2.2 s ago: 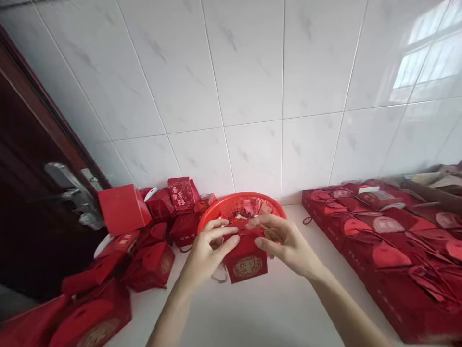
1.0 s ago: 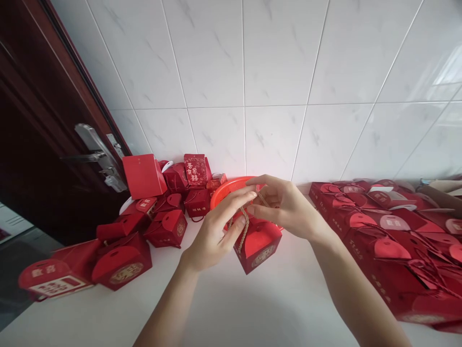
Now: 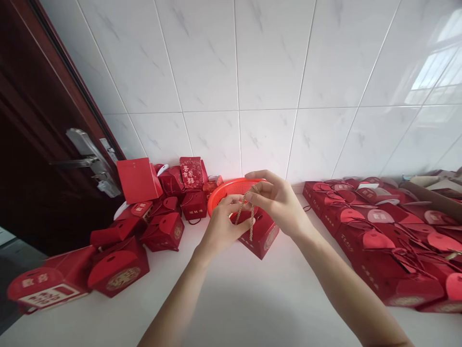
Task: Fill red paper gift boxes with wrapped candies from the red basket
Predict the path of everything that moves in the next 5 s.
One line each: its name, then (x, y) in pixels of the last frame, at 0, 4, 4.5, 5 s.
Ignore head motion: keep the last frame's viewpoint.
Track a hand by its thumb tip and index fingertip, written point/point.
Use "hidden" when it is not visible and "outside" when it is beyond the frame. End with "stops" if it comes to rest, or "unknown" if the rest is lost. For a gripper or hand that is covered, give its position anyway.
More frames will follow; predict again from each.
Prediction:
red gift box with gold emblem and white interior: (119, 268) (119, 268) (122, 268) (144, 274)
left hand: (254, 216)/(255, 212) (175, 211)/(179, 210) (109, 256)/(114, 250) (143, 257)/(137, 265)
right hand: (246, 197)/(245, 181) outside outside (218, 330)/(221, 328)

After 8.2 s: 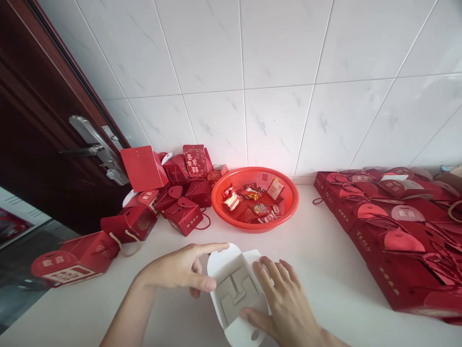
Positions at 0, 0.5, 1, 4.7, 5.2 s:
red gift box with gold emblem and white interior: (238, 294) (246, 272) (247, 263) stops
pink square candy packet: (275, 189) (275, 189) (275, 189) hidden (256, 190)
left hand: (217, 288)/(228, 247) (216, 278)/(235, 240) (222, 272)/(233, 239) (275, 191)/(276, 187) (250, 185)/(261, 182)
right hand: (240, 312)/(252, 266) (253, 280)/(262, 251) (255, 272)/(262, 245) unknown

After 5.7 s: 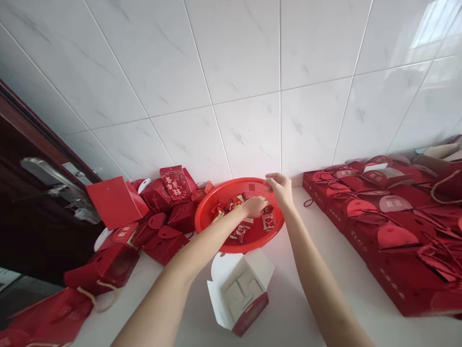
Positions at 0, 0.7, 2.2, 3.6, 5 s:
bunch of red candy packets: (269, 184) (259, 189) (266, 190) (265, 188) (263, 188)
pink square candy packet: (243, 208) (245, 212) (245, 212) (245, 201) (256, 193)
right hand: (267, 180)/(264, 179) (257, 186)/(260, 186) (263, 186)/(263, 186) stops

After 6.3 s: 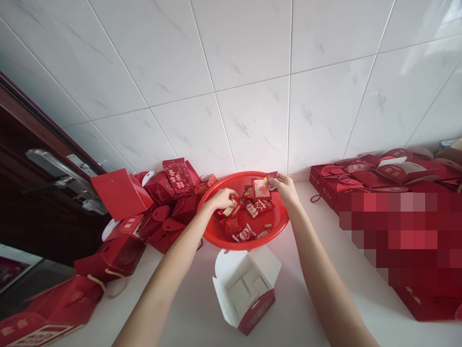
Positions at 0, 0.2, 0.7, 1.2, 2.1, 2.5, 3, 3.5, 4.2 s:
pink square candy packet: (261, 188) (261, 189) (261, 188) (261, 189) (260, 188) (260, 191) (259, 194) (259, 197) (258, 198)
cream and red wrapped candy: (230, 207) (235, 198) hidden hidden hidden hidden hidden hidden hidden
left hand: (235, 206)/(238, 198) (238, 194)/(238, 188) (242, 193)/(242, 188) (233, 207)/(235, 202) unknown

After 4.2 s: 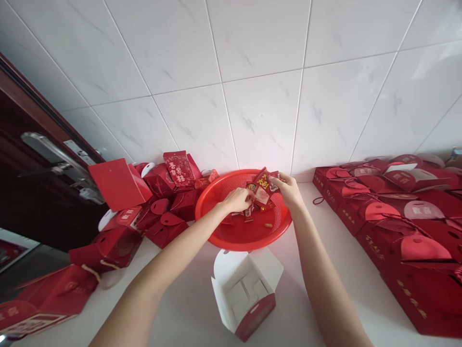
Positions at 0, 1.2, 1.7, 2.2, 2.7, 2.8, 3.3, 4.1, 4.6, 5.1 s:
bunch of red candy packets: (265, 186) (269, 182) (268, 182) (268, 181) (267, 183) (267, 183) (266, 184) (260, 184) (250, 194) (243, 213)
small red and white wrapped candy: hidden hidden hidden hidden hidden hidden (254, 208) (209, 219) (214, 254) (234, 320)
left hand: (247, 206)/(254, 206) (250, 201)/(252, 200) (241, 204)/(255, 192) (240, 204)/(248, 198) (237, 208)/(246, 204) (239, 212)/(248, 205) (250, 218)/(261, 213) (221, 223)/(221, 215) (221, 259)/(226, 247) (219, 264)/(216, 264)
right hand: (268, 177)/(270, 181) (272, 175)/(274, 179) (272, 175)/(273, 178) (272, 175)/(273, 178) (271, 176)/(273, 180) (270, 176)/(272, 180) (270, 176)/(271, 180) (267, 177)/(269, 180) (252, 192)/(263, 197) (247, 212)/(260, 220)

